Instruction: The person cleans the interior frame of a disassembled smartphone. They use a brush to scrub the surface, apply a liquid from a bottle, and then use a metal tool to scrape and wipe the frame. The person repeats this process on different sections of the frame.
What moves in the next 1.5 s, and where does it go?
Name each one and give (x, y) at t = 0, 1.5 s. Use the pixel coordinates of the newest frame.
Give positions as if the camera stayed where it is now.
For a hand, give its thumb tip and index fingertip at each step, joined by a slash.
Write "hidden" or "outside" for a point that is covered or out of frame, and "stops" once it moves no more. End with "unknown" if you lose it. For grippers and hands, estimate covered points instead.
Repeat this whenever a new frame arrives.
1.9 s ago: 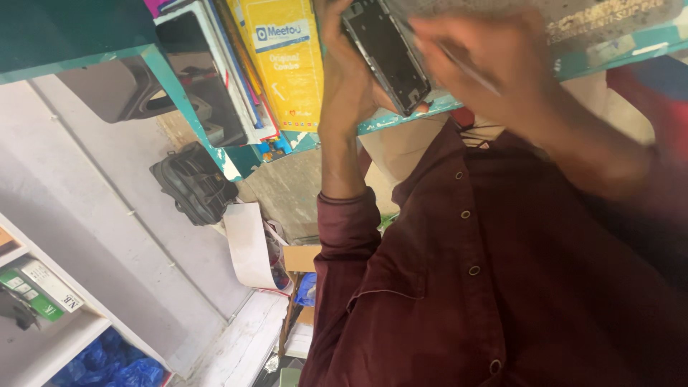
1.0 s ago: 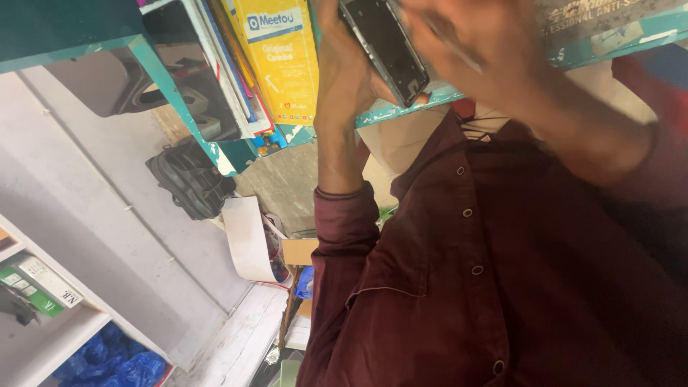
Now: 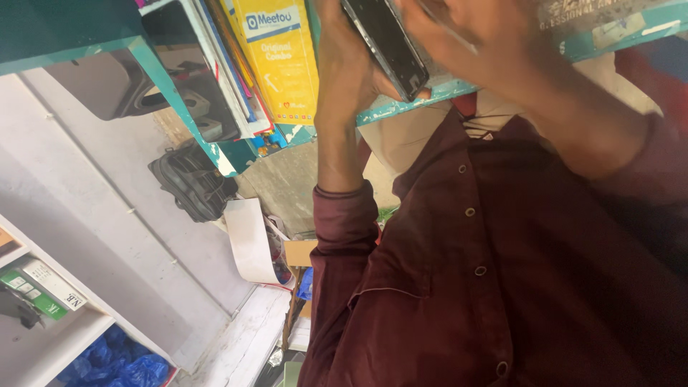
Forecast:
metal tweezers: (439, 18) (504, 99)
left hand: (421, 51)/outside (430, 92)/(343, 5)
right hand: (431, 35)/(423, 14) (473, 98)/(475, 68)

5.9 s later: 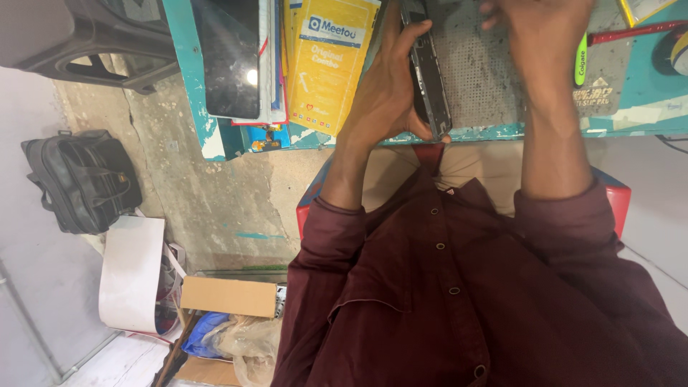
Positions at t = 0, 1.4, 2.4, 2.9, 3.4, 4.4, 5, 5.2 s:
black smartphone frame: (425, 65) (420, 63) (423, 67) (427, 69) (427, 71) (424, 74) (425, 78) (430, 79)
metal tweezers: hidden (468, 13) (465, 28) (462, 32) hidden hidden (487, 73) (494, 78)
left hand: (436, 141)/(423, 24) (440, 145)/(397, 10) (442, 146)/(397, 15) (446, 147)/(407, 9) (449, 144)/(407, 13) (447, 141)/(405, 17) (444, 148)/(408, 22) (447, 146)/(413, 22)
right hand: outside (451, 19)/(458, 19) (451, 30)/(451, 39) (451, 30)/(450, 32) (456, 36)/(451, 45) (457, 58)/(464, 55) (467, 79)/(475, 74) (466, 81)/(475, 80)

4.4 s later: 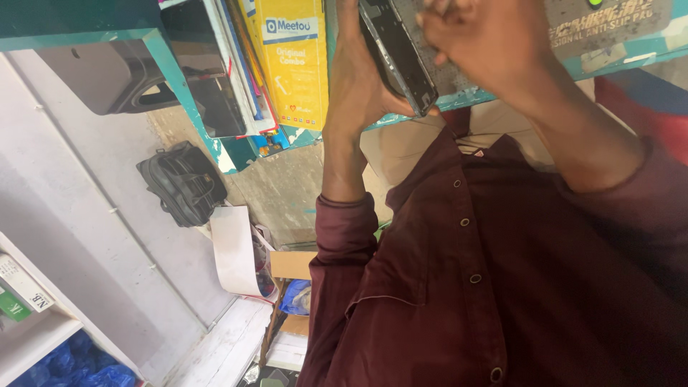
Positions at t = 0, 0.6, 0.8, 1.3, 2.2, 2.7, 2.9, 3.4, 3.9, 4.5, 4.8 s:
black smartphone frame: (393, 43) (396, 46) (401, 46) (399, 42) (398, 49) (399, 61) (397, 67) (393, 59) (391, 65) (394, 71) (392, 62)
metal tweezers: hidden (465, 23) (472, 28) (471, 29) (484, 43) (501, 115) (502, 127) (501, 141) (487, 131) (514, 110) (520, 13)
left hand: (442, 111)/outside (441, 119)/outside (444, 116)/outside (442, 109)/outside (443, 111)/(367, 4) (441, 122)/(363, 18) (443, 122)/(353, 17) (442, 126)/(338, 14) (440, 128)/(337, 17) (436, 132)/(344, 16) (432, 131)/(340, 15)
right hand: (421, 17)/(430, 9) (440, 38)/(450, 28) (438, 42)/(448, 39) (449, 52)/(459, 44) (449, 61)/(458, 49) (458, 128)/(462, 87) (462, 123)/(468, 89) (479, 169)/(486, 121) (468, 141)/(470, 110) (487, 125)/(490, 97) (482, 84)/(453, 43)

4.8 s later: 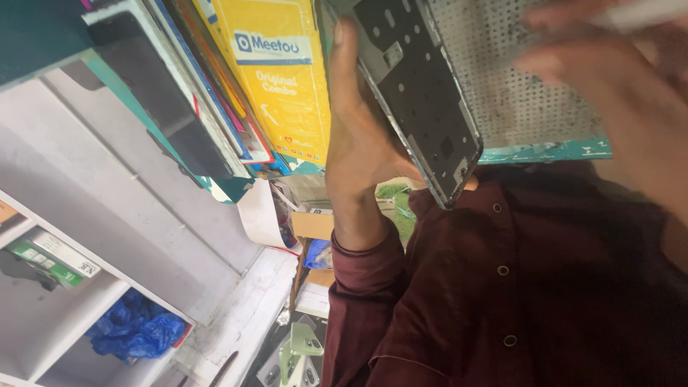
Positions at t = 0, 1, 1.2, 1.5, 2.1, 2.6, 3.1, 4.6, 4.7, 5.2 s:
black smartphone frame: (414, 95) (405, 120) (400, 122) (405, 125) (412, 124) (410, 127) (417, 129) (408, 133) (415, 131) (415, 128)
metal tweezers: (636, 15) outside outside outside outside outside (492, 3) (476, 16) (496, 26) (488, 22)
left hand: (466, 184)/(338, 29) (478, 200)/(336, 96) (478, 197)/(337, 100) (475, 202)/(344, 96) (477, 203)/(354, 101) (480, 196)/(352, 105) (486, 196)/(355, 101) (471, 214)/(348, 44) (476, 211)/(350, 71) (485, 206)/(367, 104)
right hand: (547, 116)/(511, 59) outside (429, 18)/outside (423, 12)/outside (434, 11)/(476, 11) (434, 25)/(470, 19) (454, 39)/(487, 60) (461, 66)/(463, 52) (469, 82)/(467, 64) (472, 84)/(452, 46)

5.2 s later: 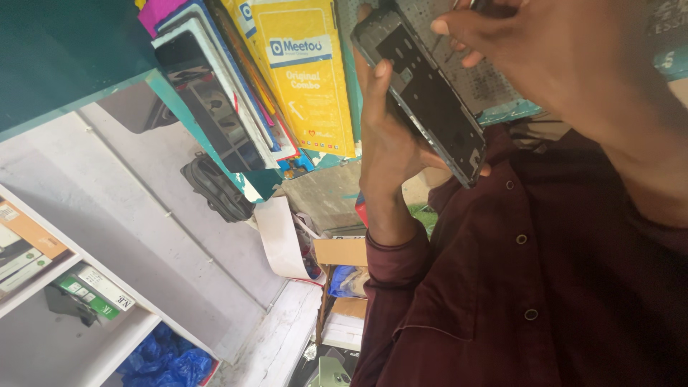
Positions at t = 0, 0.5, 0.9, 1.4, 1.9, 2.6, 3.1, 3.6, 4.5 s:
metal tweezers: (468, 4) (466, 5) hidden hidden hidden (491, 20) (496, 27) hidden hidden
left hand: (489, 168)/(379, 65) (489, 168)/(379, 64) (486, 167)/(382, 60) (479, 153)/(383, 61) (476, 154)/(373, 67) (447, 127)/(380, 72) (451, 124)/(359, 80) (435, 110)/(366, 74) (456, 139)/(373, 72)
right hand: (461, 53)/(443, 30) (471, 50)/(456, 31) (471, 52)/(453, 29) (453, 29)/(478, 39) (448, 41)/(473, 40) (462, 45)/(477, 35) (466, 48)/(492, 54) (475, 49)/(494, 41) (465, 32)/(470, 33)

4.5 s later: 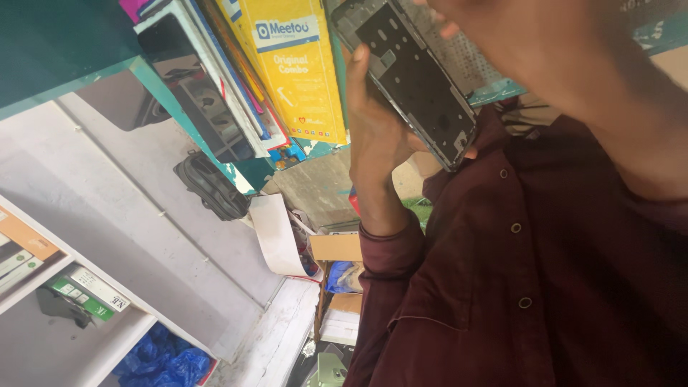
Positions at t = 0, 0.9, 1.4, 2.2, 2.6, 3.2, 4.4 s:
metal tweezers: hidden hidden hidden hidden hidden (484, 1) (524, 21)
left hand: (450, 128)/(365, 58) (473, 135)/(355, 53) (466, 106)/(357, 49) (468, 131)/(357, 53) (468, 127)/(353, 55) (467, 119)/(361, 54) (471, 136)/(352, 52)
right hand: (455, 13)/(460, 15) outside outside outside outside (486, 31)/(505, 30) (488, 74)/(526, 44)

